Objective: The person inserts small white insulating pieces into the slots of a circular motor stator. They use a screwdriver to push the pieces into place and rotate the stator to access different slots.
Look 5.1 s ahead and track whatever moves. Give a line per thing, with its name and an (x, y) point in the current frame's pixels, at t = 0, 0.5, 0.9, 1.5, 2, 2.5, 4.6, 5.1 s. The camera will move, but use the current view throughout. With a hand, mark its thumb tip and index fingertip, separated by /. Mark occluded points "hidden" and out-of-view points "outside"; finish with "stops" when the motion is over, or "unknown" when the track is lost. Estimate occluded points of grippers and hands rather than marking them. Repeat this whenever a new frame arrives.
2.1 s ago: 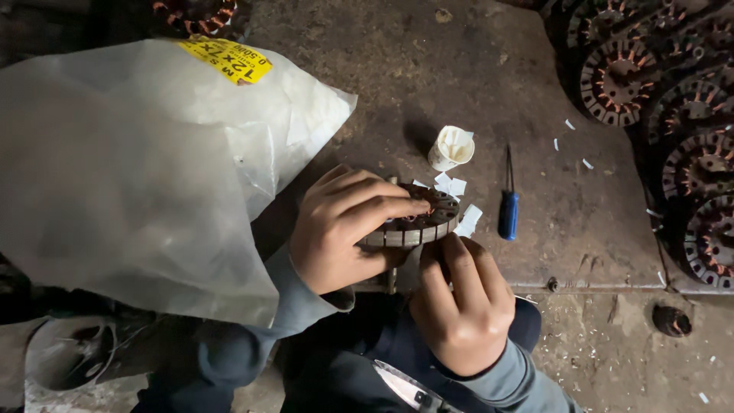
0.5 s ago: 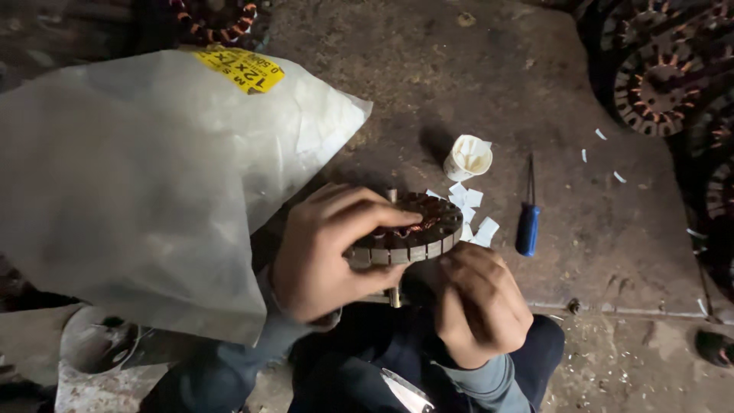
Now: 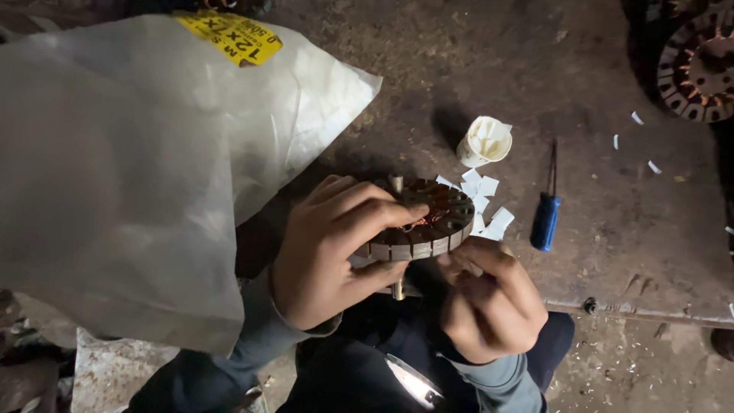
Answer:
circular motor stator with shaft: (404, 223) (404, 223) (399, 220) (392, 224) (388, 235) (389, 255) (381, 198) (374, 200)
left hand: (407, 257)/(417, 209) (402, 251)/(414, 208) (395, 249)/(413, 204) (389, 261)/(405, 213) (392, 269)/(399, 222) (405, 298)/(406, 243) (388, 221)/(387, 183) (376, 222)/(380, 182)
right hand: (453, 272)/(459, 267) (432, 267)/(438, 265) (415, 259)/(420, 259) (403, 287)/(415, 265) (410, 283)/(438, 212) (401, 291)/(431, 243) (480, 286)/(488, 261) unknown

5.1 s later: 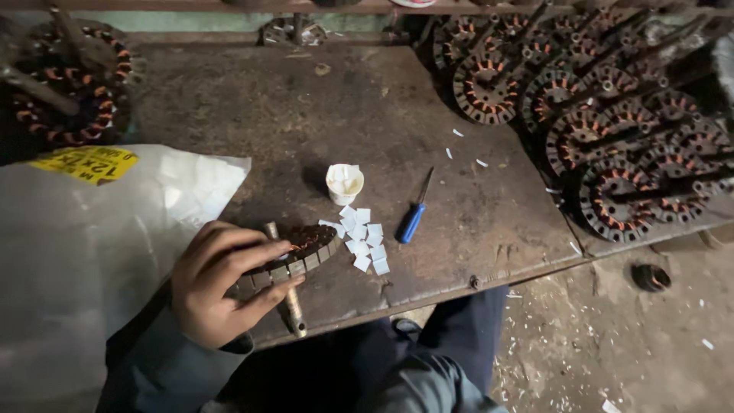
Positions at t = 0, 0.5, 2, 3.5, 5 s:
circular motor stator with shaft: (282, 259) (275, 253) (296, 263) (305, 263) (304, 257)
left hand: (293, 278)/(281, 242) (285, 270)/(279, 232) (305, 290)/(290, 257) (315, 290)/(314, 243) (311, 287)/(311, 242)

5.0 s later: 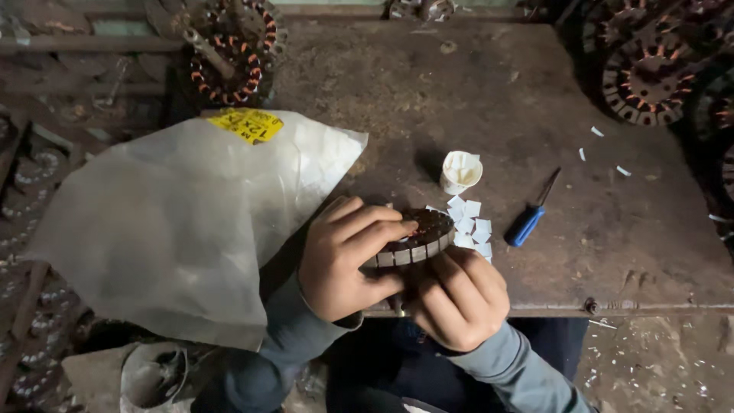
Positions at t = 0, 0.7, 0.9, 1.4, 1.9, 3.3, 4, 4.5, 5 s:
circular motor stator with shaft: (399, 239) (400, 254) (399, 252) (398, 250) (390, 255) (390, 280) (375, 242) (379, 225) (389, 204)
blue-handled screwdriver: (536, 212) (536, 212) (536, 212) (536, 212) (536, 212) (536, 212) (536, 212) (544, 212) (514, 248)
left hand: (400, 269)/(409, 226) (400, 287)/(407, 242) (404, 283)/(405, 240) (399, 276)/(408, 238) (402, 281)/(398, 240) (393, 315)/(399, 267) (383, 255)/(371, 233) (389, 235)/(388, 208) (401, 213)/(401, 183)
right hand: (414, 295)/(422, 264) (428, 310)/(429, 283) (431, 302)/(432, 277) (418, 301)/(422, 276) (413, 301)/(441, 226) (412, 311)/(437, 245) (452, 265)/(471, 210) (543, 223)/(541, 196) (530, 249)/(561, 234)

